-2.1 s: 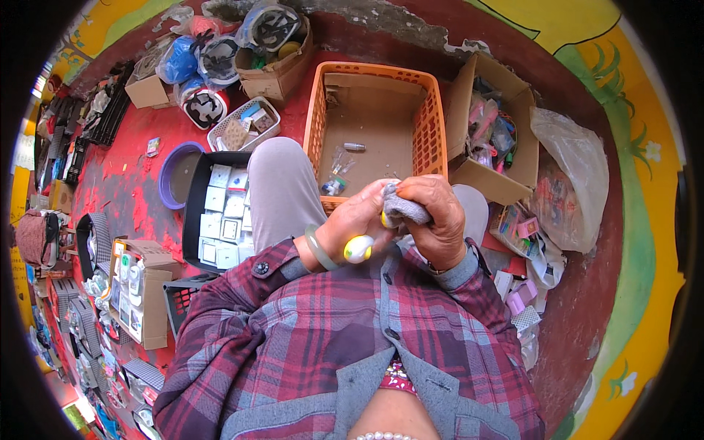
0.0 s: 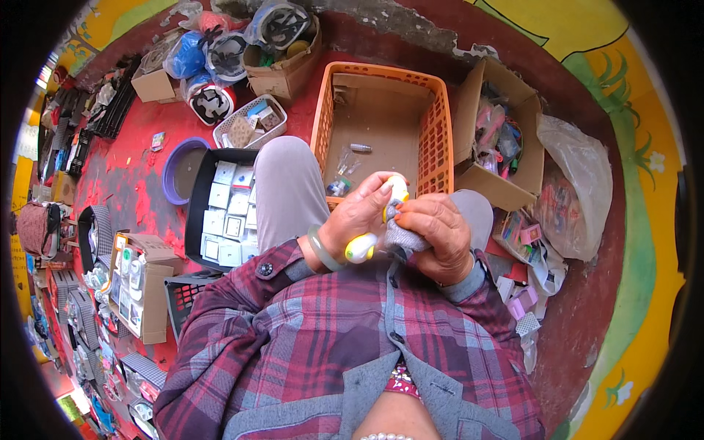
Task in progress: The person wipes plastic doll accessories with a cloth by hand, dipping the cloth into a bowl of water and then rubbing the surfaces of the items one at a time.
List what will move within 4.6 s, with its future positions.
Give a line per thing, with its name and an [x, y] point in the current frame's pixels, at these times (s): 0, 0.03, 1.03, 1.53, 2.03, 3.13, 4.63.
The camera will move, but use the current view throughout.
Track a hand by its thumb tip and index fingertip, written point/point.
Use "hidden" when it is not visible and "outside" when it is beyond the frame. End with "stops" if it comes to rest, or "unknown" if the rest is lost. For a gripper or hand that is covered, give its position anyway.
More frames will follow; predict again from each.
yellow and white plastic toy: [395, 196] [394, 196] [398, 196] [400, 193] [401, 208] [392, 190] [409, 206]
grey cloth: [404, 234] [403, 236] [405, 237] [405, 232] [437, 196] [410, 206] [455, 172]
left hand: [384, 181]/[402, 178] [383, 181]/[402, 179] [384, 182]/[404, 181] [387, 173]/[401, 172] [390, 188]/[414, 186] [378, 181]/[403, 182] [390, 193]/[418, 191]
right hand: [415, 234]/[404, 216] [415, 235]/[404, 218] [414, 237]/[406, 220] [412, 234]/[406, 216] [435, 199]/[443, 178] [415, 217]/[412, 191] [453, 178]/[461, 159]

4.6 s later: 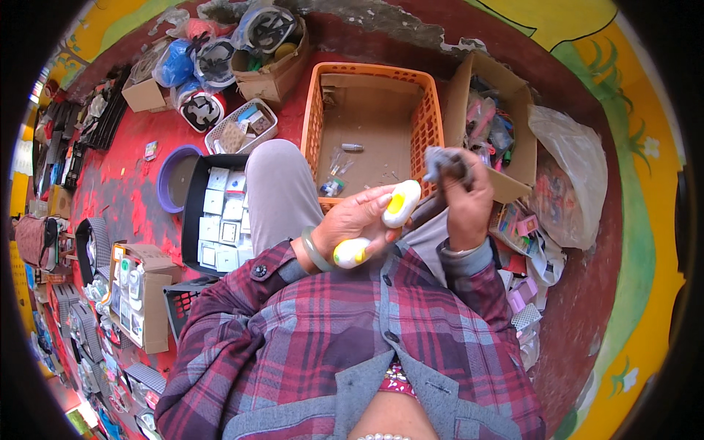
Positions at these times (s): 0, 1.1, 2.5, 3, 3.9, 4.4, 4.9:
yellow and white plastic toy: [400, 203] [401, 213] [408, 193] [413, 231] [379, 190] [384, 198] [389, 177]
grey cloth: [445, 167] [425, 202] [456, 191] [427, 194] [423, 205] [406, 216] [425, 194]
left hand: [380, 192]/[408, 188] [400, 204]/[415, 192] [403, 205]/[413, 171] [409, 230]/[427, 208] [365, 178]/[388, 176] [365, 185]/[395, 184] [375, 167]/[386, 158]
right hand: [444, 173]/[451, 154] [405, 213]/[416, 183] [492, 178]/[459, 164] [427, 189]/[417, 170] [455, 188]/[445, 186] [427, 205]/[419, 200] [465, 190]/[453, 161]

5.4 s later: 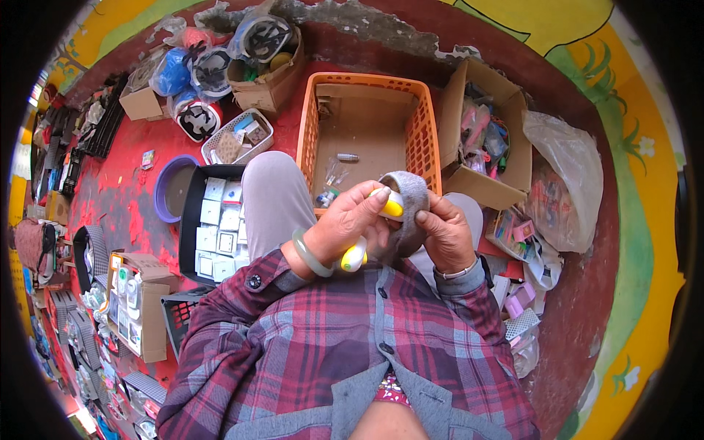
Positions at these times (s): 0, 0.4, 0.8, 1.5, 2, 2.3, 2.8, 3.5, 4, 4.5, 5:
yellow and white plastic toy: [388, 203] [398, 215] [401, 227] [399, 224] [396, 227] [394, 226] [398, 228] [397, 240] [401, 239] [397, 233] [395, 238]
grey cloth: [408, 207] [415, 209] [415, 217] [414, 220] [412, 222] [408, 219] [415, 224] [412, 231] [418, 233] [419, 228] [413, 229]
left hand: [384, 193]/[393, 198] [396, 224]/[406, 207] [403, 240]/[398, 227] [401, 233]/[404, 223] [400, 234]/[403, 224] [400, 236]/[402, 224] [394, 232]/[401, 223] [395, 237]/[400, 240] [396, 235]/[402, 237] [383, 228]/[401, 223] [390, 237]/[403, 232]
right hand: [420, 216]/[410, 189] [426, 220]/[413, 198] [420, 219]/[414, 204] [418, 220]/[411, 209] [414, 222]/[404, 213] [411, 221]/[402, 213] [420, 215]/[406, 207] [407, 225]/[402, 221] [411, 226]/[402, 218] [422, 224]/[413, 212] [413, 230]/[411, 220]

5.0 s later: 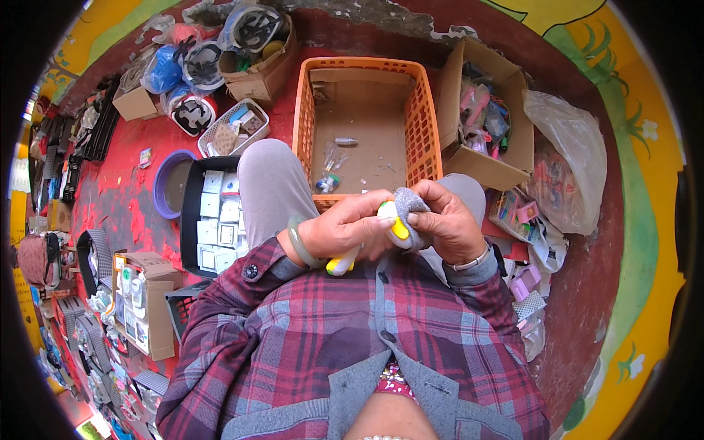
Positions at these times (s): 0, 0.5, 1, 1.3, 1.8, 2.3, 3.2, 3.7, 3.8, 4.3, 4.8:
yellow and white plastic toy: [394, 222] [396, 221] [395, 191] [401, 196] [400, 202] [399, 203] [397, 201] [395, 206] [395, 206] [399, 206] [396, 199]
grey cloth: [412, 212] [406, 206] [419, 223] [422, 228] [420, 232] [418, 232] [421, 227] [421, 228] [421, 228] [420, 231] [414, 230]
left hand: [388, 221]/[402, 216] [397, 220]/[411, 210] [378, 189]/[397, 174] [375, 187]/[399, 188] [378, 195]/[401, 196] [377, 194]/[398, 193] [378, 195]/[400, 188] [379, 198]/[398, 191] [380, 200]/[397, 192] [378, 201]/[398, 199] [376, 184]/[397, 196]
right hand: [412, 213]/[409, 203] [404, 200]/[404, 198] [426, 203]/[415, 177] [425, 200]/[417, 184] [424, 205]/[414, 189] [418, 209]/[411, 192] [415, 214]/[416, 193] [409, 221]/[412, 198] [409, 222]/[411, 199] [415, 217]/[413, 196] [422, 192]/[405, 181]

